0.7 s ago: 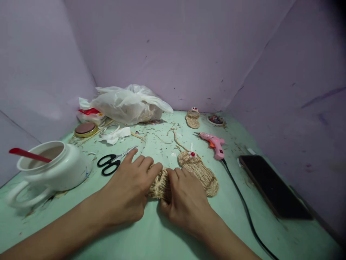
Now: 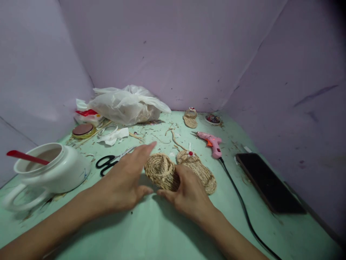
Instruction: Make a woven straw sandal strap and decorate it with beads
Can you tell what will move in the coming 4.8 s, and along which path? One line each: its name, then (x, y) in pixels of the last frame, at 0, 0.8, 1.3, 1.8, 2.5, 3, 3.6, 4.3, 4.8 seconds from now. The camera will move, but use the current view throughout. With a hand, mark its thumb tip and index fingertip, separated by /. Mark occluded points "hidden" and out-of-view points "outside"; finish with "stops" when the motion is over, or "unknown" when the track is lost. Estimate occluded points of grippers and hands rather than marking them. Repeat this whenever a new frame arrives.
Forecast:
plain woven straw sandal: (162, 172) (158, 190) (160, 191) (159, 199) (156, 188) (153, 185) (151, 183) (150, 182) (137, 180)
pink hot glue gun: (212, 142) (212, 142) (212, 142) (212, 142) (212, 142) (212, 142) (212, 142) (226, 133) (199, 164)
left hand: (149, 185)/(156, 148) (156, 177)/(156, 163) (162, 186)/(162, 172) (162, 193)/(163, 176) (159, 181)/(157, 171) (156, 179)/(154, 169) (155, 176)/(154, 167) (151, 173)/(150, 165) (142, 169)/(139, 169)
right hand: (163, 189)/(169, 181) (167, 178)/(161, 171) (169, 176)/(167, 163) (171, 181)/(168, 167) (189, 160)/(188, 153) unknown

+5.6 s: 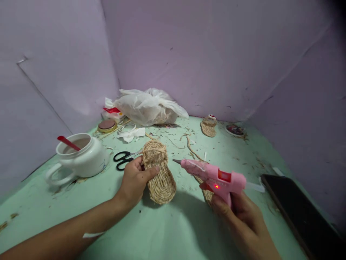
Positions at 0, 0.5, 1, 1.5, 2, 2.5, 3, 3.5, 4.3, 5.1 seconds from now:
plain woven straw sandal: (158, 173) (159, 176) (149, 172) (148, 178) (148, 177) (149, 177) (150, 177) (150, 177) hidden (159, 191)
pink hot glue gun: (216, 178) (213, 179) (230, 181) (206, 185) (199, 188) (200, 188) (201, 187) (201, 187) (226, 177) (234, 160)
left hand: (162, 167)/(158, 158) (163, 170)/(159, 162) (152, 162)/(156, 167) (159, 177)/(162, 173) (159, 178)/(160, 172) (160, 175)/(161, 173) (159, 172)/(162, 173) (159, 170)/(162, 173) unknown
right hand: (212, 198)/(207, 188) (209, 200)/(207, 198) (224, 202)/(210, 194) (209, 204)/(205, 205) (206, 207)/(211, 222) (205, 208)/(207, 219) (207, 207)/(206, 212) (207, 207)/(208, 215) (224, 195)/(218, 191) (186, 184)/(186, 162)

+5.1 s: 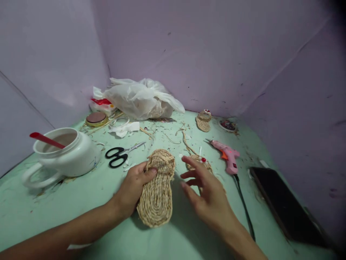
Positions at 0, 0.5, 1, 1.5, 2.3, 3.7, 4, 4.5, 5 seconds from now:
plain woven straw sandal: (157, 188) (161, 191) (164, 187) (158, 199) (155, 204) (154, 205) (158, 190) (171, 187) (172, 183)
left hand: (162, 170)/(162, 167) (168, 178)/(167, 170) (166, 176)/(165, 169) (167, 186)/(170, 177) (169, 198)/(177, 176) (169, 200)/(175, 176) (169, 182)/(168, 172) (167, 181)/(170, 168) (163, 178)/(165, 174)
right hand: (185, 180)/(184, 158) (179, 184)/(181, 160) (182, 178)/(180, 175) (180, 190)/(177, 165) (178, 197)/(173, 176) (176, 196)/(172, 174) (190, 175)/(190, 157) (170, 192)/(172, 192) (174, 185)/(169, 181)

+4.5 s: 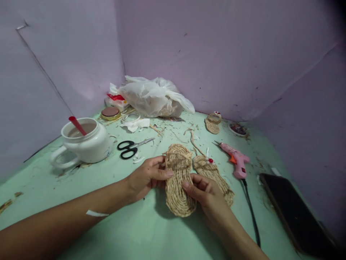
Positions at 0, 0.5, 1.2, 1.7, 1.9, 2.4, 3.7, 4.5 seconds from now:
plain woven straw sandal: (179, 181) (180, 178) (189, 174) (203, 177) (201, 176) (200, 177) (176, 146) (171, 147)
left hand: (176, 174)/(179, 163) (172, 171)/(174, 168) (163, 154)/(171, 159) (158, 151)/(148, 160) (157, 145)/(144, 155) (165, 149)/(159, 156) (165, 156)/(161, 152) (163, 157)/(160, 152)
right hand: (179, 184)/(179, 186) (183, 179)/(177, 176) (191, 175)/(183, 176) (195, 180)/(183, 183) (192, 178)/(182, 184) (191, 180)/(183, 185) (185, 176)/(179, 184) (239, 210)/(246, 202)

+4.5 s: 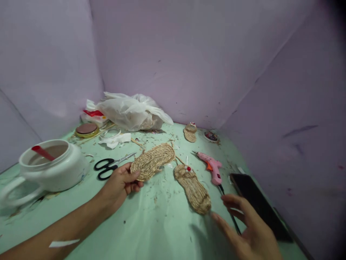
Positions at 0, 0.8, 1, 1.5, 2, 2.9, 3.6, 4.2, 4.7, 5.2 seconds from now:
plain woven straw sandal: (152, 161) (150, 158) (158, 163) (170, 174) (179, 185) (185, 177) (165, 184) (179, 205) (178, 188) (169, 178)
woven straw sandal with red bead: (192, 188) (186, 157) (186, 162) stops
black-handled scissors: (111, 166) (111, 166) (111, 166) (111, 166) (111, 166) (122, 157) (135, 176) (149, 195) (145, 183) (140, 178)
left hand: (145, 173)/(142, 168) (143, 171)/(140, 164) (151, 177)/(147, 171) (163, 193)/(159, 184) (160, 186)/(156, 193) (117, 167)/(124, 150) (144, 182)/(143, 174) (152, 203)/(155, 200) (157, 195)/(150, 176) (152, 189)/(144, 172)
right hand: (215, 214)/(221, 204) (186, 166)/(195, 152) (175, 174)/(177, 166) (165, 184)/(165, 177) (180, 177)/(175, 173) (193, 172)/(191, 165) (187, 183)/(171, 181) (179, 208)/(183, 182) (178, 181)/(178, 177) (192, 182)/(192, 175)

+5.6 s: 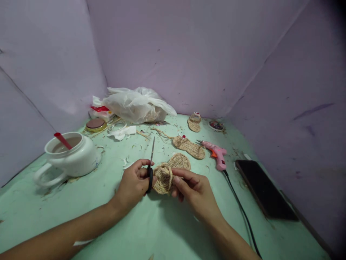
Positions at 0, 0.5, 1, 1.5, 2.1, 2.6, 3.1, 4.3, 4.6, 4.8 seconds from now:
plain woven straw sandal: (171, 173) (172, 176) (173, 176) (173, 173) (177, 175) (176, 180) (173, 170) (173, 176) (170, 180) (167, 180)
left hand: (164, 179)/(154, 166) (164, 183)/(156, 169) (164, 186)/(157, 170) (161, 185)/(156, 169) (165, 185)/(155, 168) (166, 186)/(159, 170) (159, 175)/(153, 164) (157, 167)/(157, 166) (163, 180)/(155, 166) (159, 175)/(154, 164)
right hand: (171, 177)/(167, 172) (170, 177)/(169, 177) (169, 178)/(171, 187) (169, 181)/(172, 189) (169, 184)/(173, 192) (170, 179)/(173, 188) (175, 177)/(172, 183) (178, 170)/(176, 179) (170, 177)/(169, 182) (171, 174)/(167, 182)

